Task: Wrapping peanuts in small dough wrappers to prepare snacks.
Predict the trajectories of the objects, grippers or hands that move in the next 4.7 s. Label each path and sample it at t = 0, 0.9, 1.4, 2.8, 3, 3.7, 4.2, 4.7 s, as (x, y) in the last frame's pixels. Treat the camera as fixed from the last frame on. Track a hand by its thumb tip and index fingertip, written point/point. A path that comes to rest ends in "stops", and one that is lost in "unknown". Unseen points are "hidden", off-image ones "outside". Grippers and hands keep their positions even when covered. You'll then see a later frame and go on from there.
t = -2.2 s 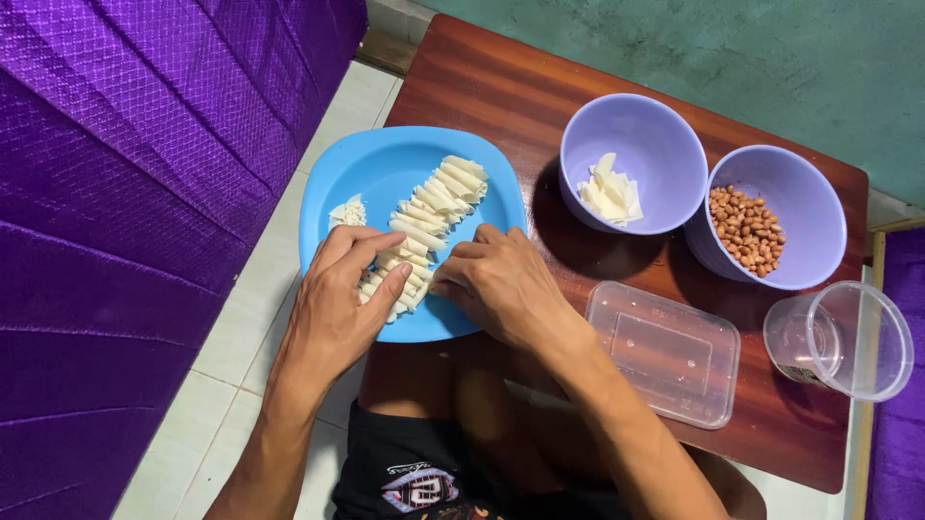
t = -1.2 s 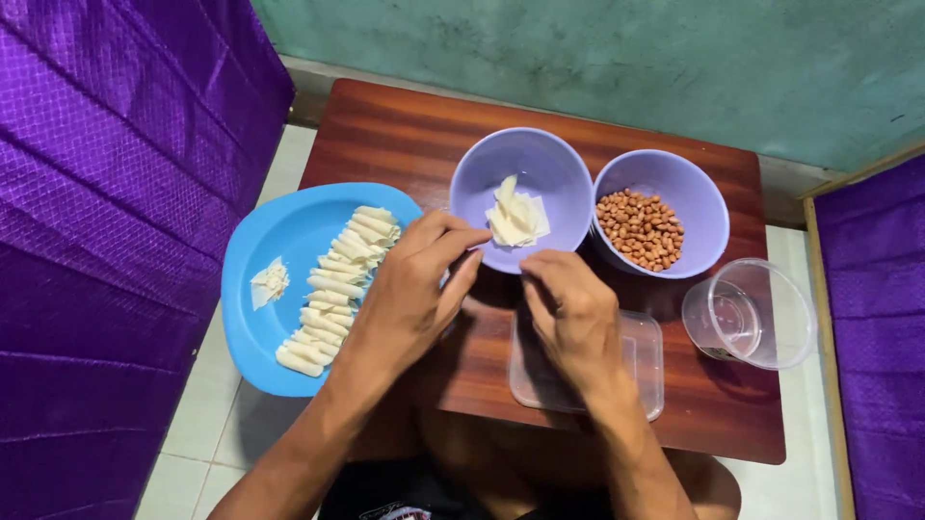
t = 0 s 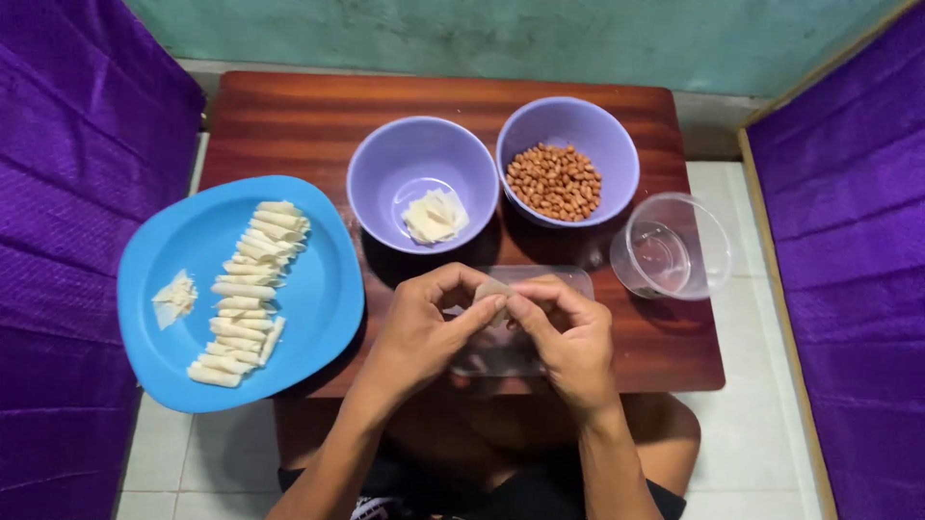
small white dough wrapper: (496, 293) (514, 309) (512, 320) (516, 332) (519, 327) (507, 325) (501, 328) (506, 347)
left hand: (503, 306)/(499, 303) (509, 308)/(517, 303) (507, 318)/(512, 305) (510, 337)/(499, 334) (511, 324)/(506, 326) (515, 324)/(505, 325) (499, 307)/(491, 329) (512, 315)/(487, 349)
right hand: (513, 301)/(508, 289) (524, 304)/(523, 294) (515, 322)/(517, 308) (523, 315)/(524, 309) (527, 314)/(524, 298) (509, 326)/(523, 279) (519, 318)/(523, 282) (522, 323)/(527, 279)

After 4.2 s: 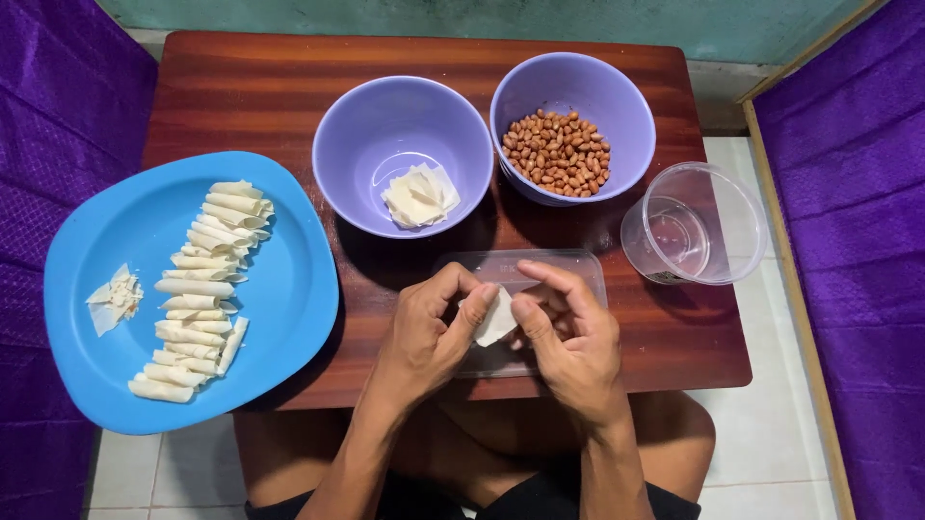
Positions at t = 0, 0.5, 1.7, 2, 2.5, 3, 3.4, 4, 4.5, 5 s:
small white dough wrapper: (496, 316) (502, 338) (510, 299) (511, 286) (521, 292) (510, 296) (510, 298) (511, 303) (506, 307) (517, 330)
left hand: (492, 292)/(484, 318) (508, 301)/(480, 341) (496, 297)/(507, 307) (506, 307)/(512, 302) (507, 307)/(513, 293) (510, 306)/(514, 285) (509, 316)/(504, 281) (508, 307)/(506, 319) (492, 295)/(497, 282) (488, 293)/(497, 279)
right hand: (516, 304)/(520, 263) (519, 309)/(524, 258) (530, 301)/(547, 260) (524, 304)/(542, 269) (521, 307)/(548, 263) (518, 307)/(543, 267) (515, 310)/(536, 270) (516, 297)/(524, 272) (515, 304)/(523, 279) (557, 293)/(546, 265)

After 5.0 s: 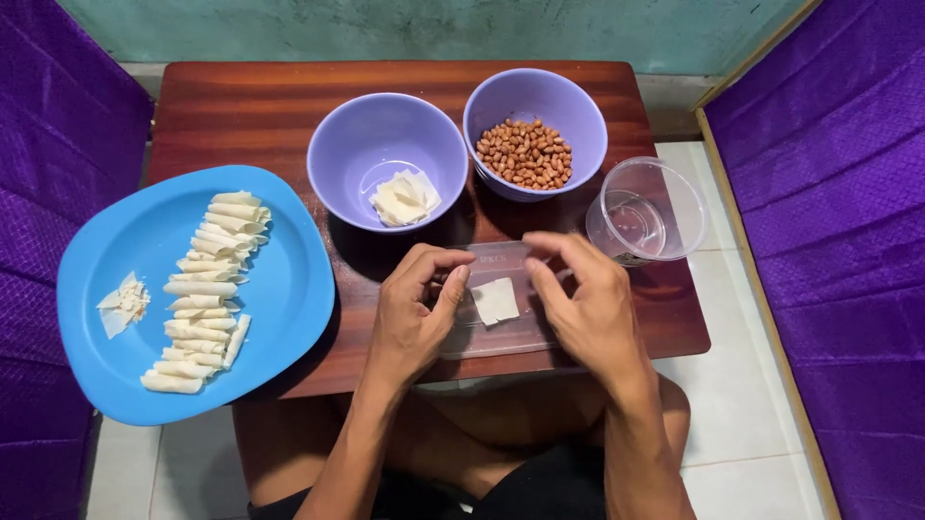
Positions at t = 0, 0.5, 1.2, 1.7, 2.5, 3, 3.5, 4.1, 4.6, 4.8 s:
small white dough wrapper: (494, 300) (489, 300) (495, 286) (495, 286) (495, 286) (495, 286) (496, 292) (496, 286) stops
single peanut: hidden hidden hidden hidden hidden (519, 138) hidden hidden hidden (500, 299)
left hand: (467, 268)/(475, 257) (470, 271)/(480, 262) (487, 205)/(495, 183) (452, 176)/(451, 156) (477, 119)/(488, 106) (486, 133)/(499, 119) (488, 316)/(490, 303) (490, 311)/(487, 305) (491, 308)/(491, 294) (491, 306)/(493, 301)
right hand: (527, 265)/(516, 240) (512, 314)/(493, 308) (562, 213)/(546, 198) (543, 211)/(535, 199) (496, 160)/(503, 160) (529, 142)/(526, 137) (516, 297)/(503, 292) (507, 299)/(499, 298) stops

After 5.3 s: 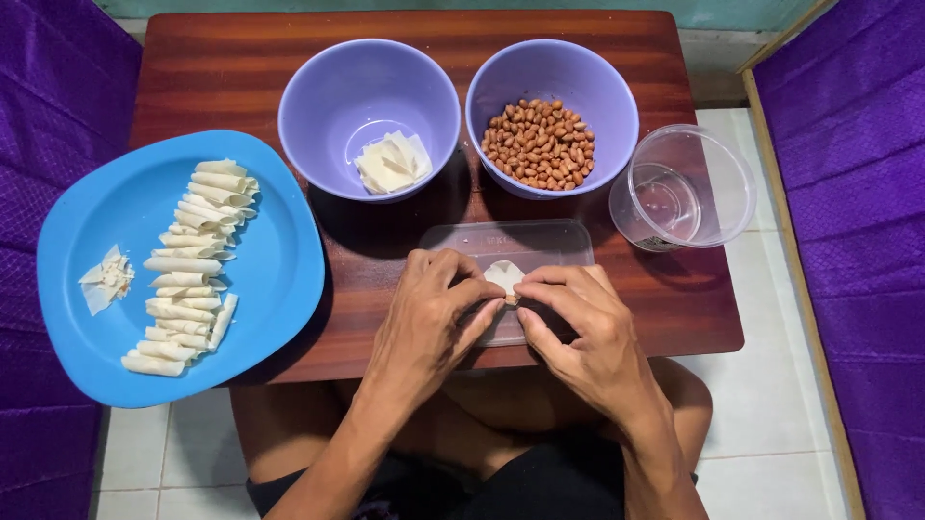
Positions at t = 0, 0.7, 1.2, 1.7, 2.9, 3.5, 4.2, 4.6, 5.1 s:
small white dough wrapper: (503, 279) (503, 281) (504, 279) (504, 277) (498, 276) (486, 285) (493, 292) (498, 299) (501, 314)
left hand: (496, 306)/(497, 303) (502, 307)/(500, 304) (502, 307)/(497, 296) (500, 300)/(496, 297) (497, 293)/(494, 263) (483, 305)/(486, 285) (482, 312)/(486, 294) (483, 313)/(487, 301) (484, 316)/(488, 304)
right hand: (518, 309)/(513, 293) (513, 303)/(508, 291) (513, 300)/(507, 294) (510, 293)/(506, 292) (513, 297)/(507, 277) (497, 298)/(494, 289) (501, 297)/(491, 295) (501, 320)/(503, 305) (501, 338)/(511, 322)

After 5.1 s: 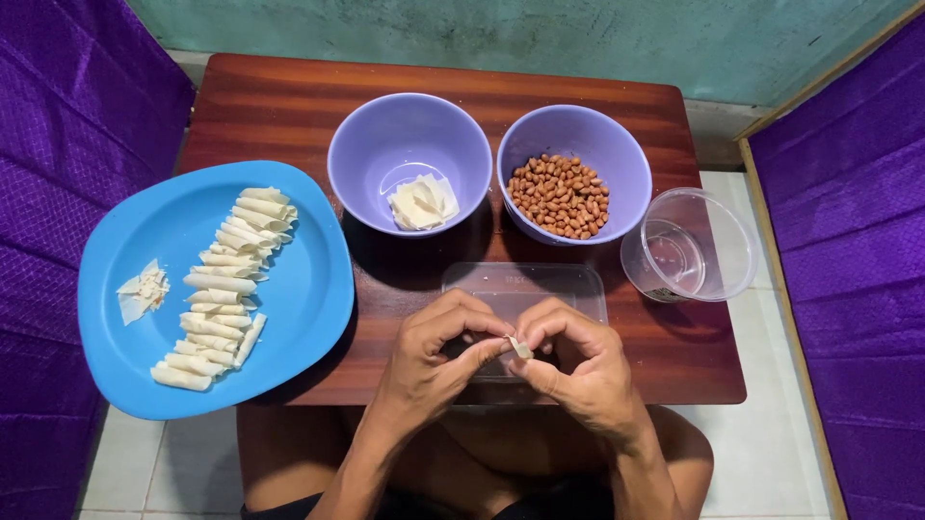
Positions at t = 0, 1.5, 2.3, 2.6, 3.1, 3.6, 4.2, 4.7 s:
left hand: (505, 348)/(509, 337) (498, 365)/(509, 295) (497, 367)/(511, 351) (498, 362)/(516, 343) (500, 353)/(514, 334) (507, 342)/(510, 331) (503, 351)/(495, 342) (505, 358)/(504, 335)
right hand: (517, 371)/(528, 356) (514, 371)/(526, 356) (515, 369)/(526, 354) (521, 369)/(527, 351) (522, 360)/(522, 342) (528, 343)/(515, 333) (514, 355)/(498, 331) (519, 365)/(528, 338)

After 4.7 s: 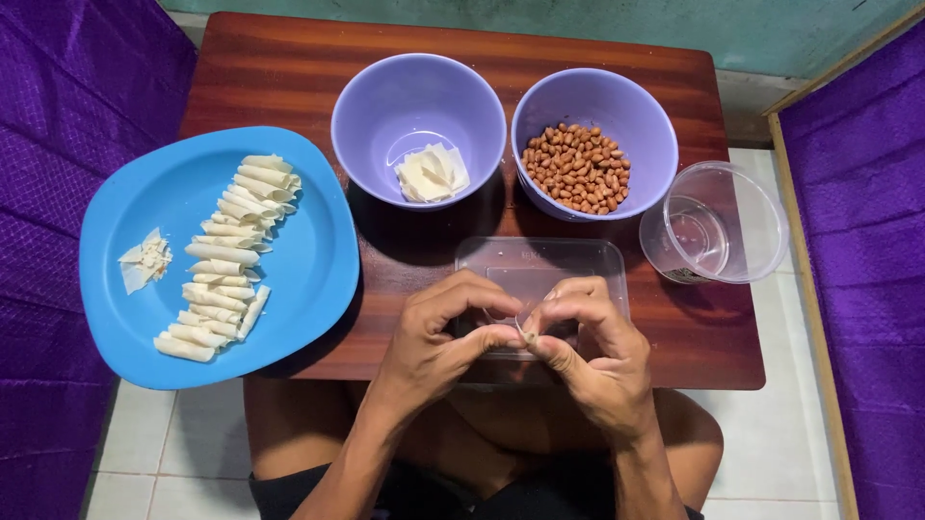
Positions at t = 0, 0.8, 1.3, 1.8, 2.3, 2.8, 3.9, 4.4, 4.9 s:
small white dough wrapper: (523, 334) (516, 344) (517, 339) (521, 328) (428, 326) (241, 327) (228, 309) (231, 310) (275, 332)
left hand: (516, 340)/(516, 316) (518, 353)/(519, 325) (518, 347)/(521, 339) (527, 345)/(526, 323) (355, 390)/(353, 364) (215, 332)/(219, 320) (213, 328)/(215, 311) (210, 328)/(214, 311) (279, 361)/(251, 310)
right hand: (531, 347)/(541, 319) (529, 363)/(509, 342) (522, 353)/(510, 349) (531, 336)/(519, 352) (441, 345)/(428, 326) (263, 309)/(262, 306) (266, 302)/(250, 300) (257, 313)/(253, 305) (299, 346)/(290, 333)

